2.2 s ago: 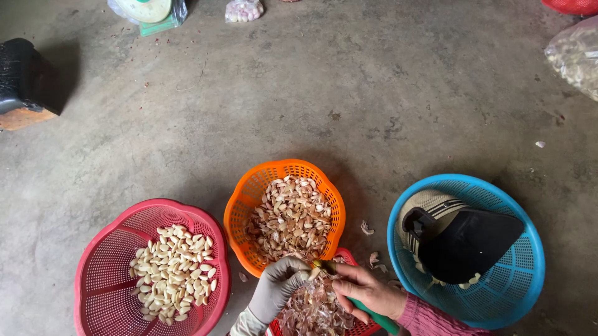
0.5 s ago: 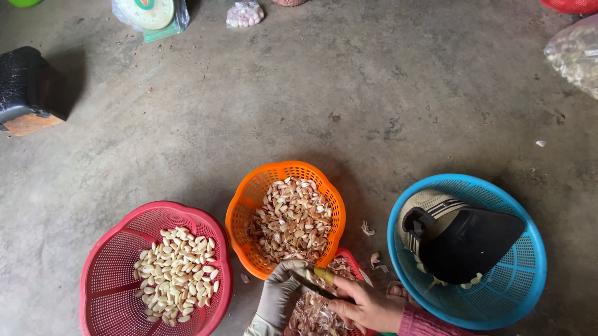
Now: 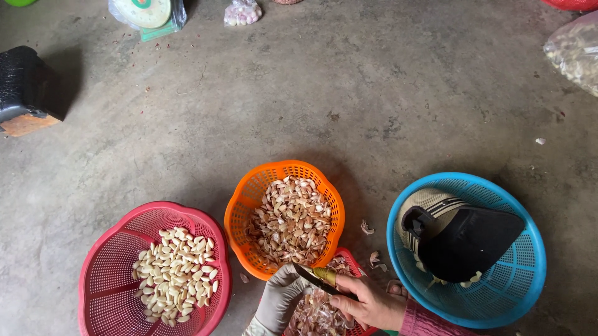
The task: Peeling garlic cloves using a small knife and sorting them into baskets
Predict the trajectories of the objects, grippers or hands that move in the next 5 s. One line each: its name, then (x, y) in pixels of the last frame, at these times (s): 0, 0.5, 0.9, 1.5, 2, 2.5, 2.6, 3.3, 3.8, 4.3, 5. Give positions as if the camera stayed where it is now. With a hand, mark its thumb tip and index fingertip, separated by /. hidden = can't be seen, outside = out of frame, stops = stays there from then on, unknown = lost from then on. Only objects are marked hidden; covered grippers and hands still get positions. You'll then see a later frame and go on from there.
small knife with green handle: (338, 295) (344, 297) (347, 301) (348, 297) (353, 301) (350, 297) (349, 297) (338, 308) (343, 295) (350, 294) (346, 299)
garlic clove: hidden hidden hidden hidden hidden hidden hidden hidden hidden (277, 240) (313, 277)
left hand: (306, 279)/(307, 273) (307, 280)/(307, 270) (313, 287)/(311, 267) (314, 291)/(295, 247) (316, 287)/(289, 242) (303, 280)/(307, 265) (294, 279)/(301, 268) (254, 236)/(258, 238) (260, 237)/(268, 229) (275, 239)/(277, 234) (306, 278)/(305, 272)
right hand: (334, 301)/(319, 279) (335, 300)/(319, 281) (338, 298)/(326, 291) (336, 294)/(322, 275) (338, 290)/(323, 275) (343, 290)/(322, 281) (344, 291)/(321, 282) (333, 311)/(321, 294) (334, 291)/(323, 273) (338, 279)/(323, 263) (332, 290)/(314, 272)

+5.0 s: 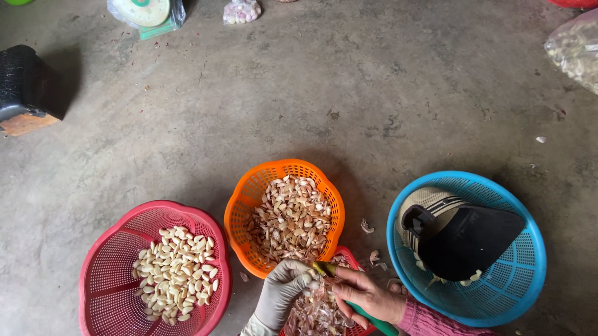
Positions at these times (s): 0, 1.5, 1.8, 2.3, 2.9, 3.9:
left hand: (308, 278)/(307, 271) (314, 278)/(312, 270) (309, 277)/(313, 270) (313, 284)/(310, 273) (315, 284)/(301, 252) (305, 276)/(307, 260)
right hand: (334, 290)/(315, 271) (335, 289)/(321, 270) (341, 286)/(322, 278) (342, 282)/(330, 256) (337, 293)/(324, 274) (345, 278)/(331, 259)

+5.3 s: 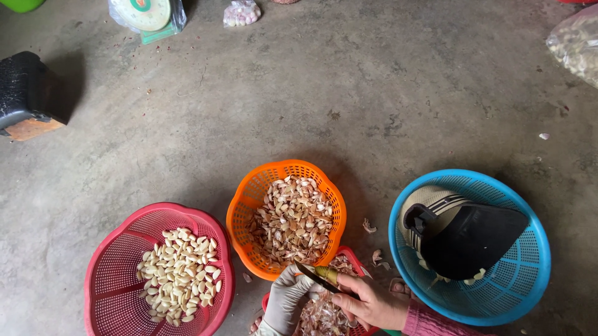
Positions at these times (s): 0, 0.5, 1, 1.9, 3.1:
small knife with green handle: (338, 293) (357, 298) (340, 296) (355, 299) (321, 312)
left hand: (311, 279)/(309, 275) (315, 284)/(312, 271) (315, 286)/(308, 266) (224, 267)/(217, 262) (264, 286)/(264, 278)
right hand: (336, 300)/(321, 279) (344, 288)/(330, 265) (337, 301)/(321, 282) (343, 289)/(332, 267) (303, 300)/(288, 277)

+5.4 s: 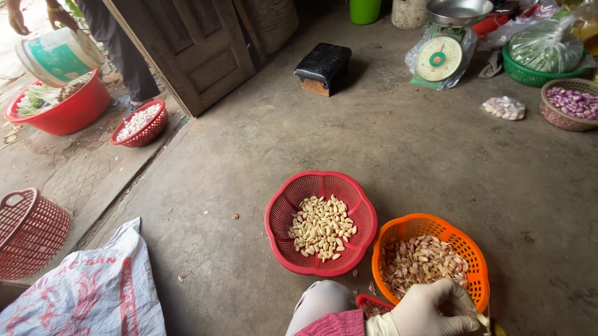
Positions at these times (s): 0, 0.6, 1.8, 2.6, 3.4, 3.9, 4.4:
garlic clove: (482, 320) (444, 314) (447, 335) (451, 330) (445, 335) outside outside
left hand: (471, 326)/(462, 316) (439, 318)/(440, 315) (438, 334)/(432, 326) (431, 314)/(441, 316) outside outside outside

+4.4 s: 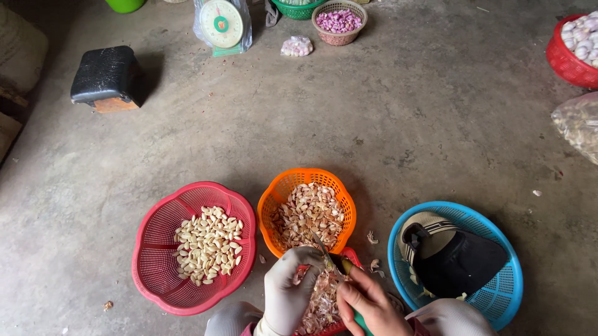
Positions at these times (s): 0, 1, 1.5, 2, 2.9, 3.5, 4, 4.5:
small knife with green handle: (338, 276) hidden hidden (325, 260) (353, 273) (350, 276) (341, 277) (338, 277)
left hand: (321, 272)/(319, 265) (285, 237)/(288, 238) (291, 234)/(295, 234) (314, 261)/(314, 257) (325, 264)/(322, 257) (316, 266)/(315, 258) stops

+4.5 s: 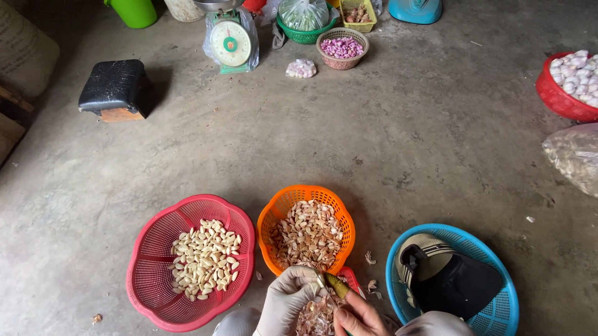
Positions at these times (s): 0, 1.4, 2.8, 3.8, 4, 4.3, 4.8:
small knife with green handle: (336, 299) (336, 300) (336, 303) (338, 296) (349, 303) (327, 301) (337, 304)
left hand: (316, 287)/(315, 276) (314, 287)/(317, 281) (313, 286)/(314, 283) (313, 288)/(304, 259) (311, 286)/(313, 280) (311, 288)/(314, 284) (313, 291)/(316, 286)
right hand: (344, 323)/(345, 293) (344, 321)/(343, 293) (351, 321)/(335, 299) (348, 318)/(334, 290) (351, 320)/(357, 293) (340, 328)/(343, 300) (346, 326)/(344, 299)

